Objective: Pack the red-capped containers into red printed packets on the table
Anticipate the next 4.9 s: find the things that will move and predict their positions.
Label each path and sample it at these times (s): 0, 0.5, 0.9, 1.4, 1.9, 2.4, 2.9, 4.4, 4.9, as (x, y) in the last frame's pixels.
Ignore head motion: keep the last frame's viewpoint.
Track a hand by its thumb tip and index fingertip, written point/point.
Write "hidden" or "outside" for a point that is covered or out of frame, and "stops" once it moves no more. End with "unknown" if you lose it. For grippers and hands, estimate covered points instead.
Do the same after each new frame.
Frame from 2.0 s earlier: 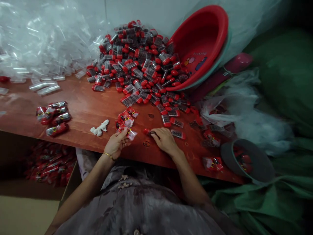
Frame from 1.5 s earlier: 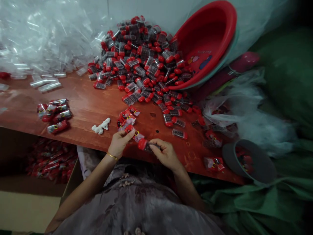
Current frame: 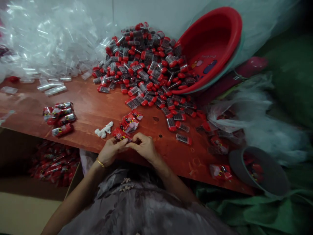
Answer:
red printed packet: (121, 136) (71, 121) stops
red-capped container: (171, 123) (171, 123) (171, 123) (171, 123) (161, 128) (155, 150) (147, 150) hidden hidden
red printed packet: hidden hidden (140, 129) (144, 133) (138, 133) (140, 141) (139, 138) hidden (38, 125)
red-capped container: (183, 139) (183, 139) (183, 139) (183, 139) (183, 139) (183, 139) (183, 139) (178, 136) (156, 135)
left hand: (127, 138)/(126, 138) (99, 116)/(103, 119) (145, 130)/(143, 129) (146, 135)/(143, 134) (139, 130)/(137, 134) (139, 136)/(139, 138) (144, 141)/(142, 138) (70, 115)/(82, 117) (107, 126)/(108, 127)
right hand: (129, 140)/(133, 142) (144, 118)/(140, 117) (151, 138)/(148, 128) (151, 135)/(147, 139) (165, 129)/(162, 126) (157, 155)/(155, 158) (150, 152)/(150, 156) (172, 134)/(176, 132) (152, 139)/(155, 130)

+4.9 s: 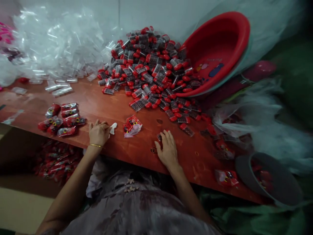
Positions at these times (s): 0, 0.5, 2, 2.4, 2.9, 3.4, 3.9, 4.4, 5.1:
red-capped container: (160, 138) (160, 137) (167, 139) (162, 143) (158, 152) (156, 144) (149, 142) (144, 138) hidden
red printed packet: hidden (135, 124) (143, 135) (143, 138) (146, 144) (145, 136) (143, 136) (140, 134) hidden
left hand: (111, 127)/(112, 128) (135, 125)/(136, 123) (146, 133)/(142, 134) (144, 135)/(142, 137) (148, 142)/(147, 142) (152, 143)/(148, 139) (148, 138)/(146, 140) (148, 139)/(147, 141) (69, 114)/(80, 114)
right hand: (156, 142)/(159, 133) (157, 142)/(159, 133) (165, 141)/(176, 136) (163, 145)/(163, 140) (160, 155)/(156, 148) (156, 147)/(154, 142) (155, 144)/(154, 147) (149, 143)/(148, 146) (178, 129)/(185, 125)

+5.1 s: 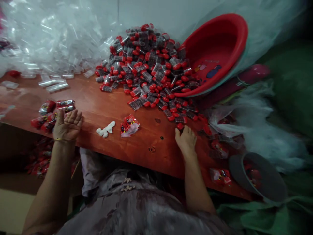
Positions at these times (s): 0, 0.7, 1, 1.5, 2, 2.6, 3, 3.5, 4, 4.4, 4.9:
red-capped container: (180, 127) (157, 133) (157, 133) (164, 134) (164, 134) (155, 146) (152, 145) (150, 141) (146, 140) (145, 139) (140, 138)
red printed packet: hidden hidden (131, 123) (139, 123) (136, 132) (138, 133) (140, 138) (138, 133) (134, 132) (139, 131) (134, 133)
left hand: (65, 111)/(77, 112) (130, 125)/(129, 118) (130, 125)/(132, 123) (140, 132)/(136, 122) (140, 133)/(137, 132) (139, 132)/(137, 132) (142, 136)/(139, 134) (144, 138)/(140, 134) (144, 135)/(142, 136) (144, 137)/(146, 141) (143, 137)/(144, 137)
right hand: (176, 129)/(182, 124) (155, 136)/(159, 128) (156, 136)/(160, 128) (144, 128)/(140, 132) (146, 136)/(141, 139) (161, 146)/(159, 143) (158, 147)/(157, 145) (154, 144)/(152, 144) (146, 144)/(147, 146) (148, 143)/(146, 145) (141, 143)/(140, 144)

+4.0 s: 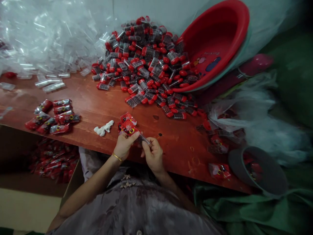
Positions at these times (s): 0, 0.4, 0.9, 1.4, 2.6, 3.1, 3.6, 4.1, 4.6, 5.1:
red-capped container: (142, 138) (141, 137) (136, 136) hidden hidden hidden hidden hidden hidden hidden
red-capped container: hidden hidden hidden (172, 111) (159, 139) (165, 141) (161, 139) (164, 142) (159, 149) (153, 152)
red printed packet: hidden hidden hidden hidden (127, 122) (135, 125) (135, 130) (137, 130) (141, 134) (143, 141)
left hand: (140, 133)/(139, 134) (141, 135)/(143, 139) (139, 134)/(141, 135) (65, 107)/(78, 109) (128, 123)/(129, 120) (137, 132)/(135, 126) (139, 132)/(134, 133) (140, 130)/(135, 133) (143, 133)/(138, 138) (145, 139)/(143, 140)
right hand: (143, 141)/(144, 143) (144, 140)/(143, 142) (138, 141)/(137, 141) (163, 114)/(165, 108) (158, 143)/(157, 137) (141, 129)/(137, 132) (152, 136)/(154, 131) (161, 146)/(169, 138) (165, 149)/(158, 146) (157, 150)/(149, 150)

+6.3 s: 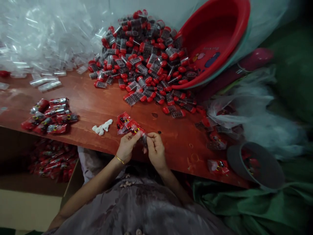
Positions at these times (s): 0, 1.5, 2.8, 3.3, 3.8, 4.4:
red printed packet: (136, 130) (76, 99) stops
red-capped container: hidden (162, 132) (164, 138) (164, 138) (165, 138) (160, 151)
red printed packet: hidden hidden (134, 123) (140, 131) (140, 131) (142, 135)
left hand: (143, 133)/(142, 134) (109, 125)/(105, 123) (135, 131)/(134, 120) (143, 134)/(137, 136) (143, 129)/(137, 133) (145, 133)/(141, 137)
right hand: (148, 138)/(147, 137) (159, 132)/(161, 125) (139, 127)/(135, 130) (145, 133)/(141, 138) (162, 140)/(169, 132) (156, 153)/(154, 148)

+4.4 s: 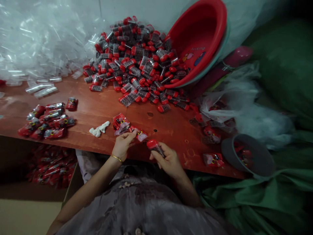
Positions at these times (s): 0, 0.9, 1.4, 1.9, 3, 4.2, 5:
red-capped container: (156, 148) (148, 137) (146, 135) (142, 137) hidden hidden hidden
red printed packet: (137, 134) (142, 130) (138, 128) (134, 129) (73, 111) stops
red-capped container: hidden hidden hidden hidden (161, 106) (156, 137) (162, 134)
red printed packet: hidden hidden hidden hidden hidden (122, 122) (136, 129)
left hand: (139, 131)/(136, 136) (147, 142)/(142, 136) (142, 135)/(142, 134) (141, 134)/(141, 137) (91, 109)/(96, 113) (121, 123)/(122, 121) (138, 130)/(134, 129)
right hand: (152, 150)/(150, 146) (149, 141)/(147, 143) (143, 137)/(142, 138) (143, 140)/(140, 140) (153, 111)/(156, 106) (153, 138)/(156, 130) (139, 131)/(137, 135)

